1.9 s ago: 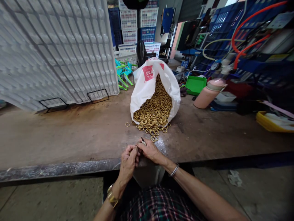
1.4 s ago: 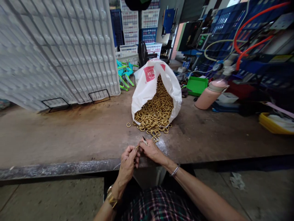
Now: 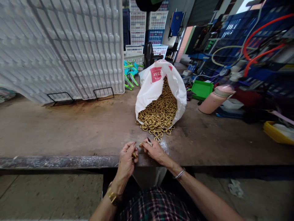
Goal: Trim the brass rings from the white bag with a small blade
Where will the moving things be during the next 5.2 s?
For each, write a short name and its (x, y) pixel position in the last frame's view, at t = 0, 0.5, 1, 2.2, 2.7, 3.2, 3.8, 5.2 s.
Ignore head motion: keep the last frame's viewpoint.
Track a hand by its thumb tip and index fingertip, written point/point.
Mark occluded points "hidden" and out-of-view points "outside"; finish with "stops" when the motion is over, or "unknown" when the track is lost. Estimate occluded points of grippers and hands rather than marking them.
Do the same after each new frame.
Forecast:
small trimming blade: (149, 142) (149, 143) (148, 143) (164, 140) (157, 140) (159, 142) (152, 148) (150, 146)
bunch of brass rings: (135, 154) (140, 159) (139, 159) (132, 187) hidden hidden hidden hidden
brass ring: (158, 139) (158, 139) (158, 139) (158, 139) (155, 141) (152, 143) (143, 150) (143, 151)
left hand: (135, 143)/(135, 144) (143, 147)/(142, 151) (142, 148)/(142, 152) (139, 174)/(137, 179) unknown
right hand: (143, 142)/(144, 149) (142, 145)/(143, 149) (142, 144)/(143, 149) (161, 140)/(159, 138) (157, 142)/(157, 138) (154, 142)/(155, 142) (144, 150)/(147, 150) (144, 147)/(145, 152)

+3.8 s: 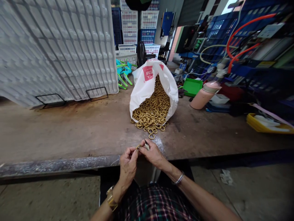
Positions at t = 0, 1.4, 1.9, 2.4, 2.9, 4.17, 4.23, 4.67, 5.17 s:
small trimming blade: (147, 145) (145, 143) (140, 150) (139, 151) (143, 145) (146, 140) stops
brass ring: (152, 136) (152, 136) (152, 136) (152, 136) (152, 136) (139, 147) stops
left hand: (139, 149)/(140, 151) (139, 148)/(139, 153) (137, 148)/(137, 153) (137, 148)/(137, 154) (137, 152)/(138, 158) (139, 149)/(140, 149) (139, 149)/(139, 150) (138, 147)/(138, 153) (136, 148)/(137, 152)
right hand: (139, 147)/(142, 147) (139, 144)/(140, 149) (141, 150)/(139, 151) (142, 151)/(139, 151) (148, 148)/(145, 147) (140, 143)/(141, 148) stops

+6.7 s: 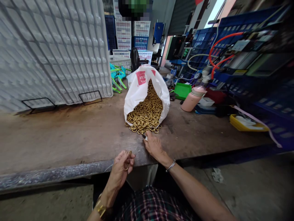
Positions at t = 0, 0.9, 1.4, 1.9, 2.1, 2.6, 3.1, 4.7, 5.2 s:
small trimming blade: (145, 137) (141, 147) (139, 146) (138, 144) (139, 145) (133, 152) (133, 153) hidden hidden
bunch of brass rings: (127, 165) (132, 153) (132, 154) (130, 153) (130, 151) (129, 156) (131, 156) hidden hidden
right hand: (146, 139)/(146, 135) (134, 150)/(135, 152) (133, 147)/(135, 151) (132, 145)/(135, 153) (134, 145)/(133, 150) (137, 155)/(132, 152) (137, 153)/(133, 151) unknown

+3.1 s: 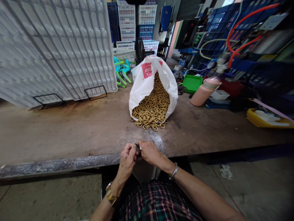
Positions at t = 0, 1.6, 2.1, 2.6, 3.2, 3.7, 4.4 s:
small trimming blade: (139, 148) hidden hidden hidden (148, 137) (148, 137) (148, 139)
bunch of brass rings: (136, 151) hidden hidden hidden (141, 143) stops

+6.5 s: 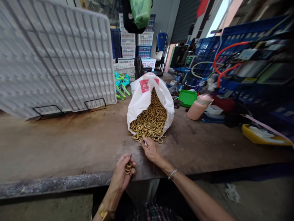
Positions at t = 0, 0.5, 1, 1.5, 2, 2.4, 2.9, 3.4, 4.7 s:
small trimming blade: (145, 143) (145, 155) (144, 153) (145, 153) (136, 161) (137, 161) (137, 155) (140, 157) (136, 162)
bunch of brass rings: (128, 168) (135, 167) (136, 168) (136, 168) (132, 169) (133, 168) (133, 168) (132, 171) (132, 171)
brass ring: (141, 141) (137, 158) (137, 158) (138, 158) (134, 160) stops
left hand: (131, 155)/(130, 156) (136, 156)/(135, 159) (138, 158)/(137, 160) (138, 159)/(138, 164) (135, 158)/(134, 160) (135, 158)/(135, 162) (135, 159)/(134, 164) stops
right hand: (143, 143)/(141, 143) (139, 154)/(139, 160) (138, 156)/(139, 159) (139, 156)/(139, 159) (139, 163)/(136, 163) (140, 162)/(138, 160) (142, 157)/(140, 155) (133, 158)/(134, 163) (137, 163)/(135, 161)

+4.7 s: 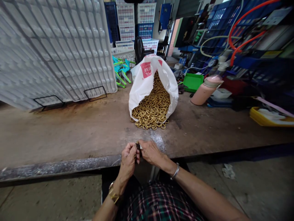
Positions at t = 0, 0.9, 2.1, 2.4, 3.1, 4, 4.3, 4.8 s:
small trimming blade: (139, 147) (139, 145) (146, 132) (145, 128) (151, 136) (151, 134) (151, 135) (147, 139)
bunch of brass rings: (136, 154) (135, 155) (132, 156) (130, 155) (136, 151) hidden hidden (136, 146)
brass ring: hidden hidden hidden (148, 124) (143, 135) (144, 141) (145, 139) (141, 138)
left hand: (136, 145)/(137, 149) (136, 145)/(136, 149) (135, 146)/(135, 150) (130, 144)/(132, 146) (137, 139)/(135, 138) (145, 139)/(143, 143) (142, 138)/(140, 143) (142, 138)/(140, 141)
right hand: (140, 147)/(138, 146) (144, 147)/(140, 144) (149, 135)/(147, 132) (147, 130)/(147, 126) (146, 137)/(146, 138) (148, 143)/(146, 139) (149, 139)/(147, 138) (143, 140)/(139, 136)

